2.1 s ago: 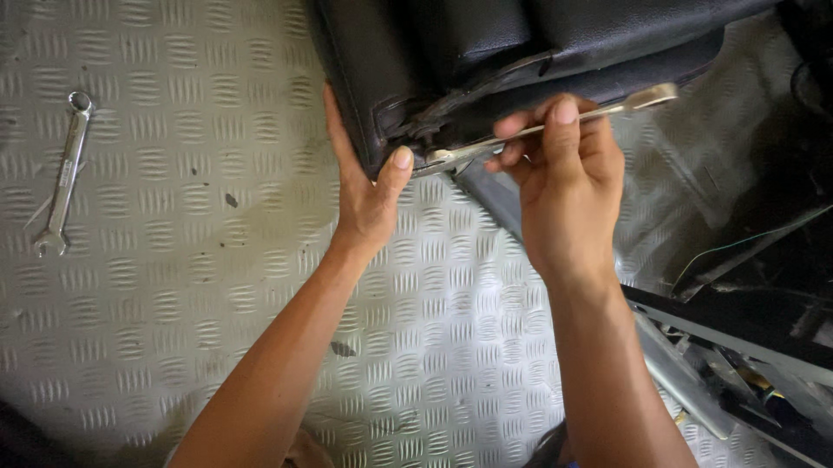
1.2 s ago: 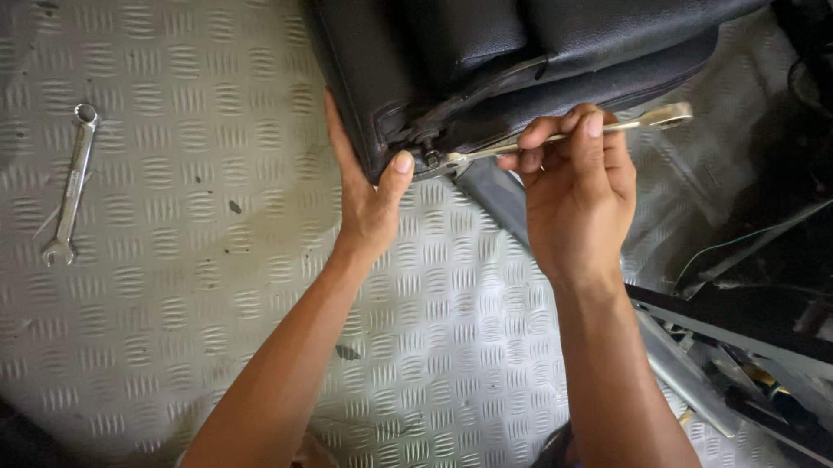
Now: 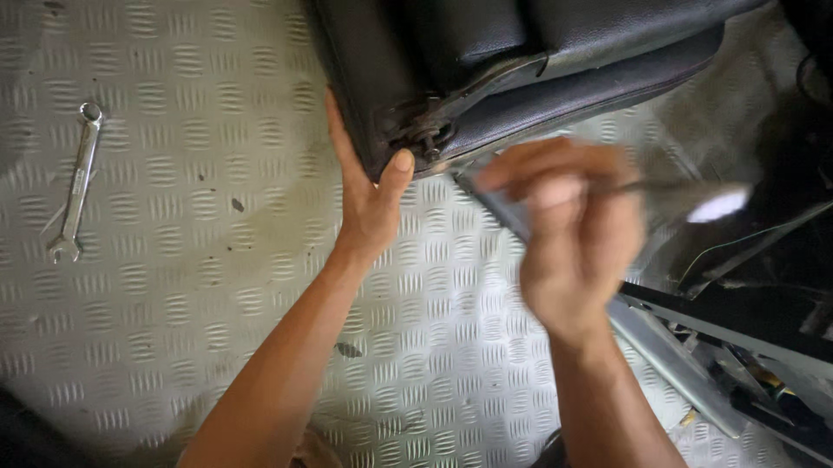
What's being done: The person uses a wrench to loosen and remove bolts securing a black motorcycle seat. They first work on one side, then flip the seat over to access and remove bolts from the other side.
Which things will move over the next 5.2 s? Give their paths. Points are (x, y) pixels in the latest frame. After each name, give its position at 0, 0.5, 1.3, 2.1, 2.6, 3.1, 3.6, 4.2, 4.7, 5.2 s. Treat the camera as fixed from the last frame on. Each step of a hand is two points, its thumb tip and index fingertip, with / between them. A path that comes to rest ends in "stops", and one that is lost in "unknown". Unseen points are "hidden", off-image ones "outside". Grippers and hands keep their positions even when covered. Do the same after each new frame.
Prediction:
silver ratcheting combination wrench: (612, 190) (551, 137) (573, 186) (479, 177) (474, 180) (471, 179) (472, 181) (487, 199) (510, 192) (496, 208)
black padded seat with metal bracket: (508, 47) (508, 43) (507, 42) (511, 39) (510, 36) (511, 33) (514, 34) (513, 31) (515, 30) outside
left hand: (408, 155)/(332, 91) (409, 156)/(334, 93) (406, 157)/(336, 97) (411, 155)/(333, 96) (410, 153)/(336, 93) (410, 154)/(334, 95) (415, 146)/(333, 94) (418, 150)/(339, 97) (471, 139)/(441, 112) (487, 116)/(439, 125)
right hand: (542, 170)/(530, 163) (590, 118)/(558, 124) (533, 164)/(519, 172) (438, 149)/(446, 181) (428, 149)/(439, 176) (437, 155)/(454, 178) (435, 153)/(445, 180) (467, 184)/(465, 194) (492, 175)/(498, 167) (468, 188)/(474, 178)

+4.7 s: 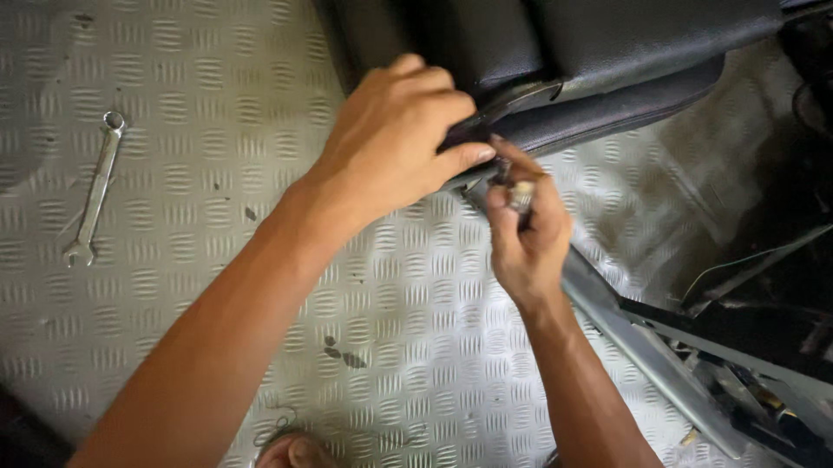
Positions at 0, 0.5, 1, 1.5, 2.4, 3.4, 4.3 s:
silver ratcheting combination wrench: (518, 208) (502, 222) (506, 222) (556, 244) (585, 193) (479, 273) (702, 276)
black padded seat with metal bracket: (527, 55) (529, 28) (529, 25) (540, 11) outside (539, 1) outside
small dark bolt: hidden hidden hidden (561, 194) (632, 145) (500, 222) (767, 223)
left hand: (482, 156)/(454, 130) (498, 135)/(451, 142) (497, 138)/(455, 141) (327, 24)/(293, 21) (430, 30)/(363, 9) outside outside
right hand: (501, 191)/(507, 184) (475, 203)/(481, 193) (474, 205)/(480, 198) (557, 213)/(551, 212) (643, 146)/(611, 140) (516, 228)/(483, 219) (782, 232)/(740, 237)

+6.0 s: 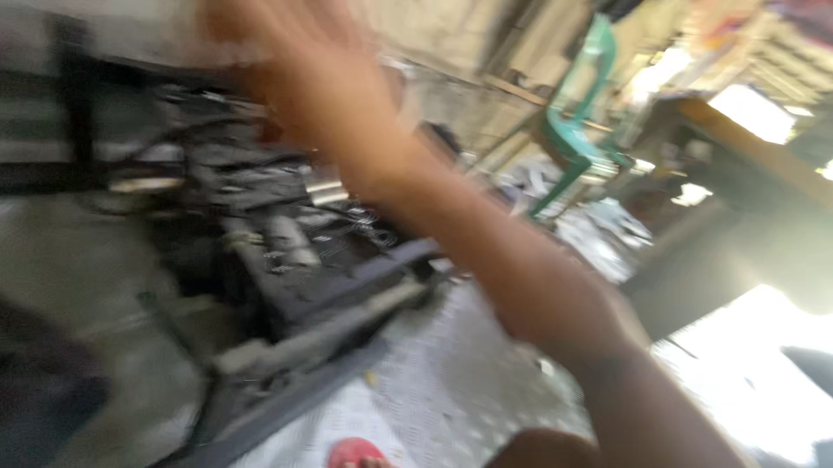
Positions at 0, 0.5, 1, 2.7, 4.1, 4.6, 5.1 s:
silver ratcheting combination wrench: hidden (417, 76) outside outside outside (126, 467) (157, 379)
black padded seat with metal bracket: (36, 383) (36, 383) (36, 383) (36, 383) (36, 383) outside outside
small dark bolt: hidden (337, 102) outside hidden hidden hidden hidden
right hand: (249, 93)/(211, 24) (355, 118)/(344, 108) outside outside (114, 404)/(86, 426) (128, 367)/(100, 395) (137, 299)/(128, 339)

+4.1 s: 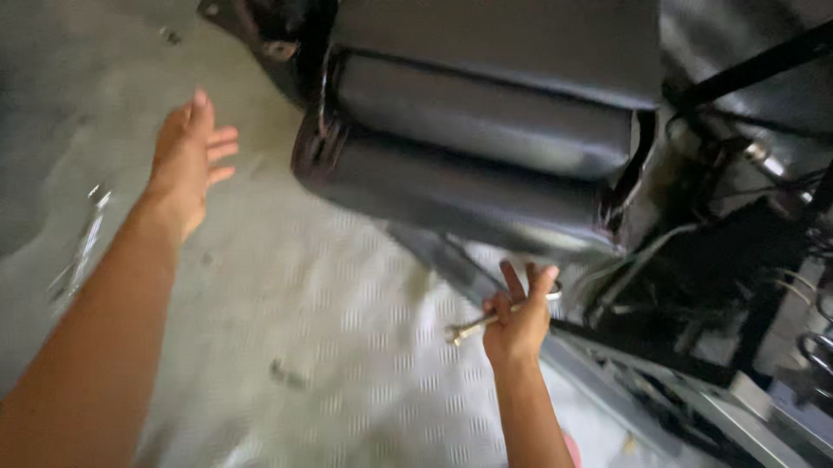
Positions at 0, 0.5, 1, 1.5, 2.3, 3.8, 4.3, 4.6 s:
silver ratcheting combination wrench: (505, 313) (509, 279) (564, 260) (546, 85) (544, 149) (480, 299) (468, 299) (473, 306)
black padded seat with metal bracket: (488, 97) (483, 83) (483, 77) (339, 33) (362, 68) (396, 92) (384, 101) (379, 113)
left hand: (208, 55)/(211, 76) outside (236, 98)/(229, 78) (114, 167)/(122, 151) (265, 231)/(236, 193) (351, 245)/(320, 240) (411, 205)/(360, 199) (396, 218)/(358, 201)
right hand: (563, 258)/(528, 243) (580, 245)/(545, 235) (629, 215)/(583, 224) outside/(530, 8) (572, 43)/(531, 83) (440, 293)/(441, 225) (417, 302)/(425, 233) (418, 301)/(420, 230)

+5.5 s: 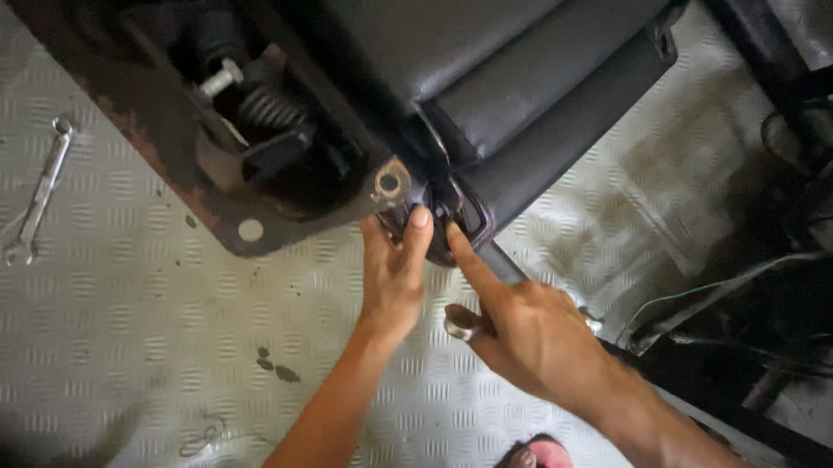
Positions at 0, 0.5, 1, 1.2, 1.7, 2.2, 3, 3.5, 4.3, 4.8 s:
silver ratcheting combination wrench: (521, 324) (527, 329) (531, 298) (526, 316) (518, 321) (575, 237) (559, 250) (544, 214) (535, 179) (529, 156)
black padded seat with metal bracket: (423, 72) (431, 96) (417, 77) (417, 68) (428, 85) (435, 77) (434, 88) (433, 85) (408, 96) (427, 96)
left hand: (422, 215)/(394, 177) (424, 225)/(413, 202) (427, 201)/(393, 178) (429, 200)/(385, 175) (432, 202)/(412, 184) (442, 209)/(394, 167) (469, 221)/(409, 169) (468, 228)/(402, 165) stops
right hand: (460, 321)/(457, 220) (466, 333)/(453, 230) (470, 316)/(452, 212) (457, 323)/(453, 219) (465, 315)/(455, 227) (598, 249)/(575, 220) (624, 274)/(606, 248) (574, 205)/(567, 195) unknown

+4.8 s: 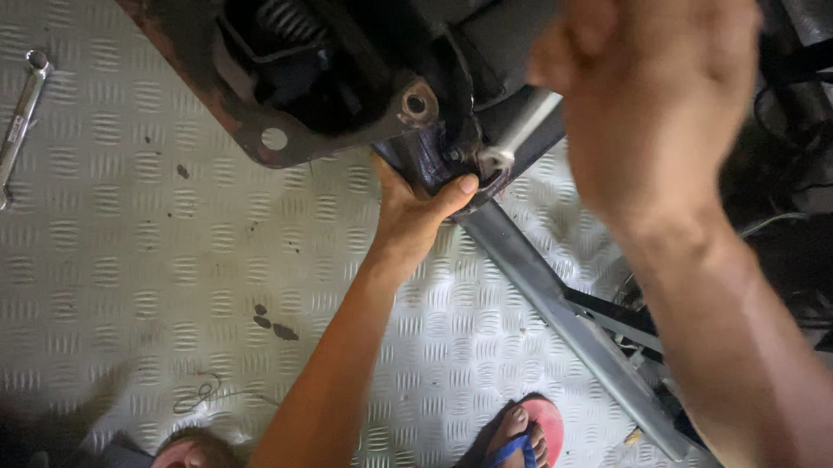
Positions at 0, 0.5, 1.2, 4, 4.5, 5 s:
silver ratcheting combination wrench: (553, 91) (621, 189) (556, 226) hidden (572, 199) (545, 217)
black padded seat with metal bracket: (436, 45) (437, 30) (439, 34) (428, 63) (438, 32) (440, 33)
right hand: outside/(579, 62) (695, 139)/(649, 146) (577, 255)/(562, 210) unknown

